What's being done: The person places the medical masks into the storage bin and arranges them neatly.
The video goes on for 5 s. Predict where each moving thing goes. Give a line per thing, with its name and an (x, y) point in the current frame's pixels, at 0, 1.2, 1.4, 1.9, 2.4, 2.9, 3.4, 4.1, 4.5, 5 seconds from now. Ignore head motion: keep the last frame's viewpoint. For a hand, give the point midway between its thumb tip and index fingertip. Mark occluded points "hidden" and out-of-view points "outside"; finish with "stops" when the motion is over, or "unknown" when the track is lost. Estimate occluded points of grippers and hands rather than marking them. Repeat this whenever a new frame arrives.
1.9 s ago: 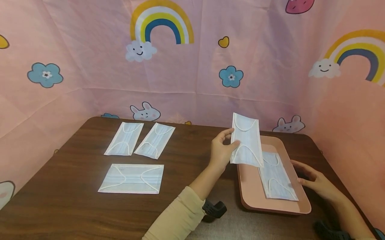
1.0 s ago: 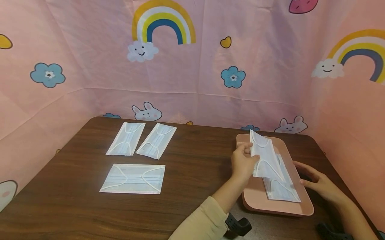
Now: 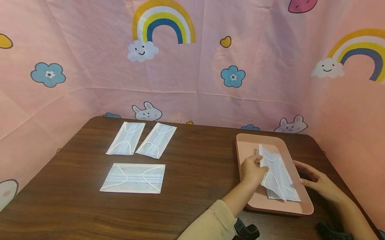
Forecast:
left hand: (260, 163) (259, 172) (259, 172) (260, 173) (265, 170) (269, 160) (260, 158) (231, 167) (213, 173) (178, 176)

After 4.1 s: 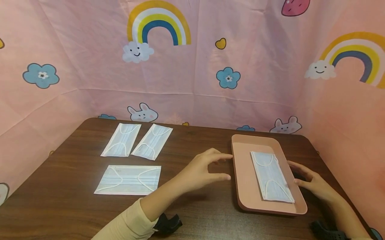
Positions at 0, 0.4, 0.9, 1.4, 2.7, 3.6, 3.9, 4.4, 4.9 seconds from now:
light blue medical mask: (129, 180) (129, 180) (129, 180) (129, 180) (130, 180) (131, 182) (134, 186) (143, 179) (158, 166)
left hand: (226, 167) (208, 174) (173, 177) (145, 170) (128, 167) (127, 174) (129, 176) (135, 168) (146, 160)

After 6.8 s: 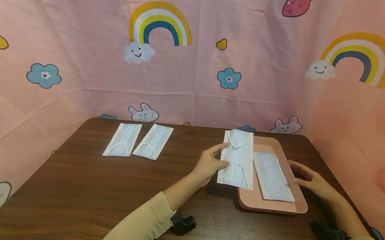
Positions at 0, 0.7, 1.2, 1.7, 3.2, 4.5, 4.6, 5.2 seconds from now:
light blue medical mask: (237, 159) (265, 166) (272, 173) stops
left hand: (224, 154) (252, 160) (262, 165) (261, 169) (259, 172) (252, 165) (247, 163) (210, 151)

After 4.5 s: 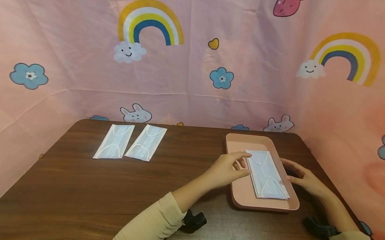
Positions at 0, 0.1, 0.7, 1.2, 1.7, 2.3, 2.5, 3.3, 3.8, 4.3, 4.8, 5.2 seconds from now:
left hand: (245, 164) (240, 163) (203, 151) (176, 146) (153, 135) (141, 133) (138, 133) (135, 137) (137, 138) (138, 138) stops

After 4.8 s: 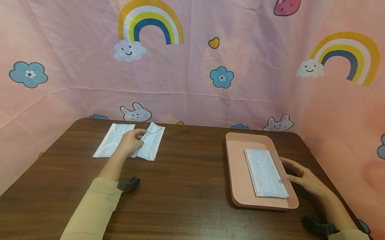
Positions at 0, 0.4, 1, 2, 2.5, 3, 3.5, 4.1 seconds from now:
light blue medical mask: (148, 141) (150, 141) (151, 140) (173, 133) (184, 137) (201, 142) (219, 149) (237, 153)
left hand: (138, 136) (141, 136) (141, 137) (163, 130) (174, 135) (191, 139) (209, 144) (226, 146)

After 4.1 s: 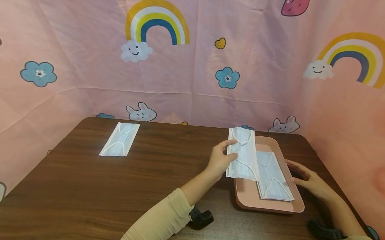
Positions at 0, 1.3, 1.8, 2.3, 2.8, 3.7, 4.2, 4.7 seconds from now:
light blue medical mask: (242, 154) (270, 173) (270, 175) (271, 172) (272, 172) stops
left hand: (231, 147) (258, 164) (258, 166) (260, 164) (259, 167) (259, 171) (260, 171) (260, 166)

